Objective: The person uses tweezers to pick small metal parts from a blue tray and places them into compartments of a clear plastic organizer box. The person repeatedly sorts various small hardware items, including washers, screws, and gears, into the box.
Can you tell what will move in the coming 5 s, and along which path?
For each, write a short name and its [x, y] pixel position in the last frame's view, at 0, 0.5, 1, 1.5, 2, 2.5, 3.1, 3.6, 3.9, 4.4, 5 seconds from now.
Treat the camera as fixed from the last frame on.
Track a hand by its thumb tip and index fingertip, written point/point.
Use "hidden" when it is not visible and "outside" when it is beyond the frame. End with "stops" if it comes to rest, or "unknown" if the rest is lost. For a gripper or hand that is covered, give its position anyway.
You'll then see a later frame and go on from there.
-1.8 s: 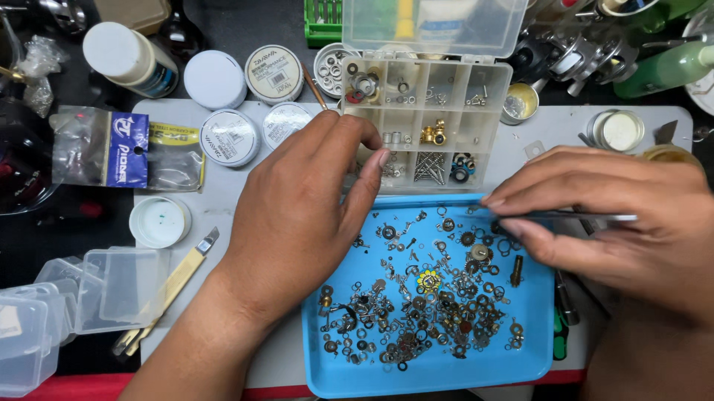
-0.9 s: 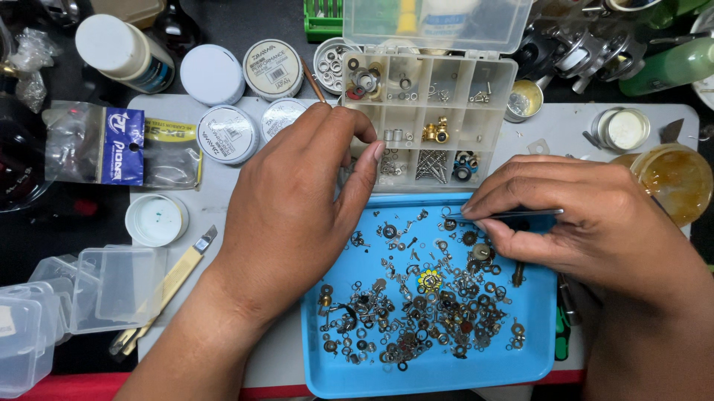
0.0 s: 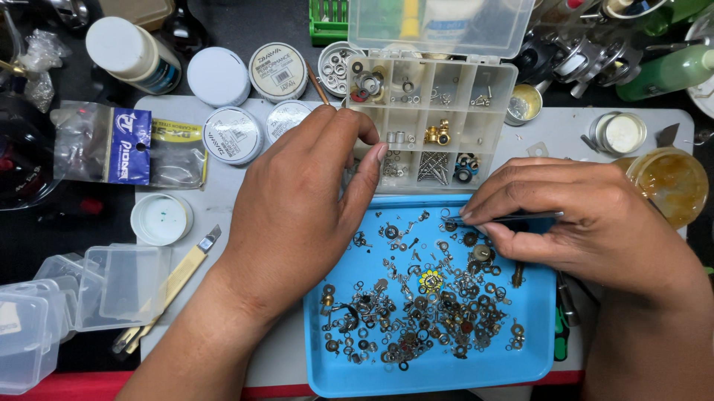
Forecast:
metal tweezers: [504, 218] [517, 214] [583, 107] [573, 171] [654, 151] [663, 170] [680, 168] [667, 164] [661, 169] [654, 169] [634, 168]
left hand: [379, 151]/[369, 149] [383, 154]/[371, 152] [387, 158]/[374, 153] [392, 164]/[381, 157] [458, 231]/[460, 225] [482, 204]/[488, 218] [443, 216]/[462, 218] [352, 172]/[368, 158] [354, 164]/[365, 152] [352, 176]/[372, 169] [372, 186]/[370, 183]
right hand: [478, 231]/[474, 225] [484, 227]/[480, 224] [533, 85]/[543, 87] [543, 171]/[545, 160] [614, 140]/[618, 135] [623, 162]/[632, 153] [641, 163]/[641, 150] [621, 156]/[625, 148] [613, 159]/[613, 150] [607, 159]/[607, 151] [585, 162]/[585, 149]

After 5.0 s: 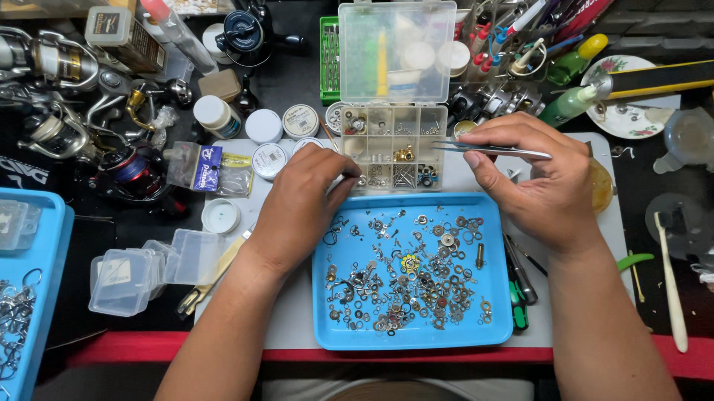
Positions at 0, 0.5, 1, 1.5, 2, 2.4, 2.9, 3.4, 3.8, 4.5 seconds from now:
metal tweezers: [493, 149] [453, 183] [449, 205] [437, 214] [382, 280] [374, 276] [380, 274] [384, 270] [419, 224] [434, 196]
left hand: [357, 183]/[355, 180] [367, 208]/[356, 200] [374, 231]/[361, 229] [363, 226]/[347, 222] [350, 206]/[325, 207] [352, 206]/[330, 205] [354, 210]/[333, 207] [355, 211]/[332, 208] [349, 223]/[340, 215] [371, 224]/[370, 222]
right hand: [467, 149]/[465, 142] [432, 191]/[429, 181] [429, 215]/[427, 208] [421, 228]/[416, 217] [373, 297]/[360, 289] [365, 291]/[353, 282] [372, 291]/[364, 280] [374, 284]/[371, 279] [403, 238]/[405, 233] [416, 202]/[416, 197]

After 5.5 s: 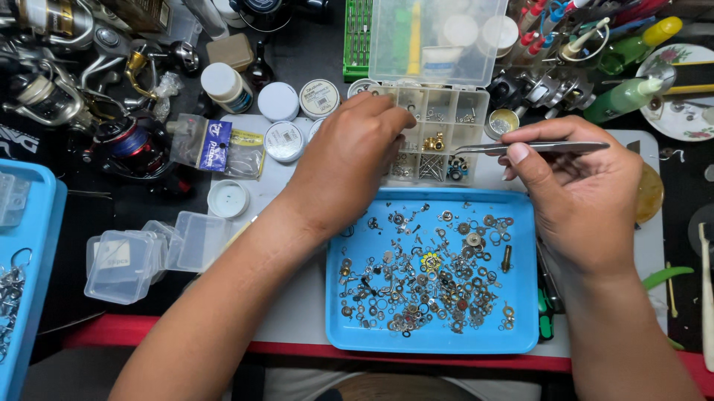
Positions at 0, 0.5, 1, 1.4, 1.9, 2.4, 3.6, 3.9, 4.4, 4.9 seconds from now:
metal tweezers: [531, 147] [417, 272] [409, 278] [411, 276] [409, 276] [410, 272] [415, 269] [417, 270] [473, 202] [478, 201]
left hand: [392, 140]/[396, 143] [352, 134]/[345, 129] [365, 152]/[341, 156] [360, 151]/[342, 152] [363, 153]/[337, 160] [364, 154]/[337, 163] [364, 157]/[338, 164] [365, 158]/[337, 166] [390, 201]/[377, 198] [408, 213]/[396, 208]
right hand: [512, 141]/[513, 136] [404, 287]/[389, 271] [400, 294]/[393, 281] [399, 292]/[395, 283] [396, 292]/[396, 286] [397, 286]/[397, 282] [403, 284]/[403, 282] [405, 286]/[405, 284] [447, 222]/[447, 215] [448, 208]/[456, 204]

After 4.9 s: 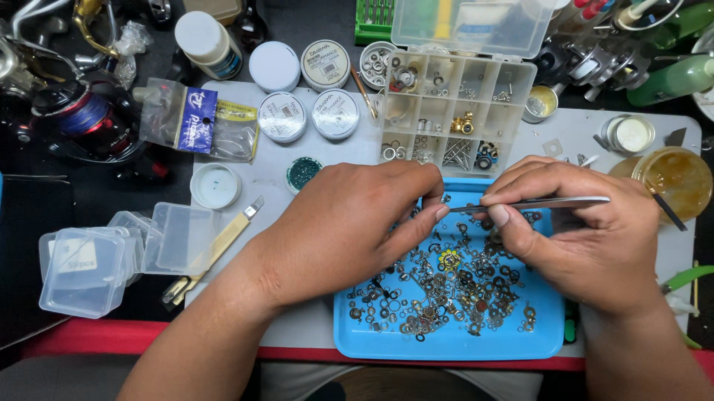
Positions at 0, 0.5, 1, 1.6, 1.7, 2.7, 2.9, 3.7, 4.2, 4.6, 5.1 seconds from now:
metal tweezers: [529, 204] [522, 208] [522, 210] [474, 165] [463, 163] [578, 172] [571, 93] [511, 225] [428, 299] [418, 286] [433, 273]
left hand: [444, 215]/[427, 207] [434, 207]/[423, 209] [431, 204]/[423, 204] [377, 157]/[368, 165] [377, 154]/[368, 164] [418, 143]/[400, 180] [378, 107]/[367, 148] [323, 98]/[317, 143] [324, 123]/[318, 160] [316, 134]/[316, 167] [337, 133]/[326, 167]
right hand: [491, 210]/[498, 205] [482, 212]/[492, 205] [483, 214]/[494, 206] [444, 167]/[451, 158] [436, 170]/[438, 156] [489, 153]/[501, 145] [500, 91]/[503, 78] [522, 196]/[481, 209] [408, 324]/[399, 308] [396, 307]/[402, 299] [409, 292]/[414, 291]

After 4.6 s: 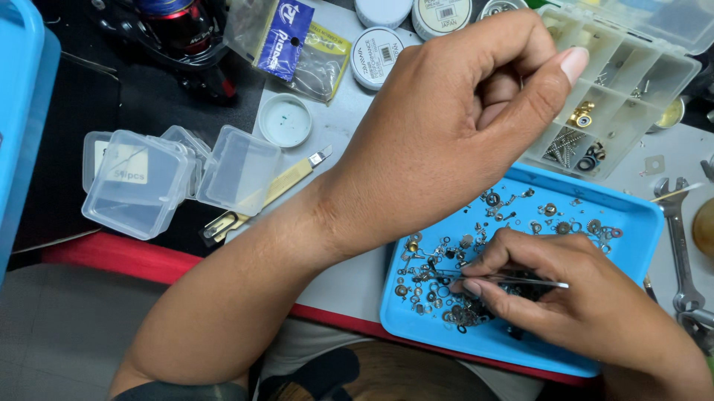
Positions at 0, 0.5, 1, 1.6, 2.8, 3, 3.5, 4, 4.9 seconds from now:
metal tweezers: [502, 278] [527, 269] [706, 200] [708, 204] [707, 216] outside [698, 235] outside outside
left hand: [575, 65]/[518, 114] [580, 74]/[519, 119] [595, 205]/[596, 204] [591, 197]/[580, 207] [572, 201]/[572, 202] [572, 204]/[580, 195] [565, 190]/[572, 194] [521, 105]/[542, 101] [518, 125]/[539, 111]
right hand: [471, 295]/[478, 288] [494, 283]/[498, 283] [684, 193]/[684, 195] [669, 192]/[680, 200] [654, 208]/[674, 209] [672, 200]/[687, 199] [640, 229]/[662, 221] outside [682, 207]/[707, 190]

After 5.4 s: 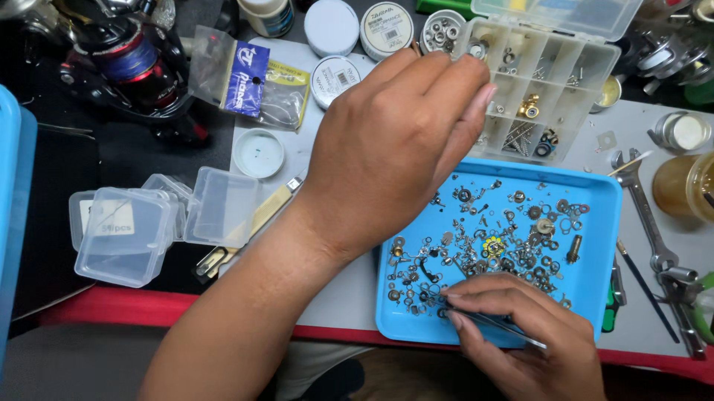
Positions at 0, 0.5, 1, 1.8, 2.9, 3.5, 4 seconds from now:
metal tweezers: [493, 321] [467, 316] [543, 277] [615, 125] [475, 319] [569, 287] [602, 29]
left hand: [486, 91]/[462, 103] [481, 85]/[461, 98] [483, 63]/[464, 76] [469, 45]/[452, 58] [463, 63]/[442, 76] [461, 56]/[438, 70] [449, 59]/[425, 78]
right hand: [448, 323]/[445, 304] [431, 308]/[433, 300] [511, 278]/[519, 273] [554, 115]/[563, 105] [439, 310]/[441, 301] [503, 269]/[510, 261] [564, 22]/[568, 19]

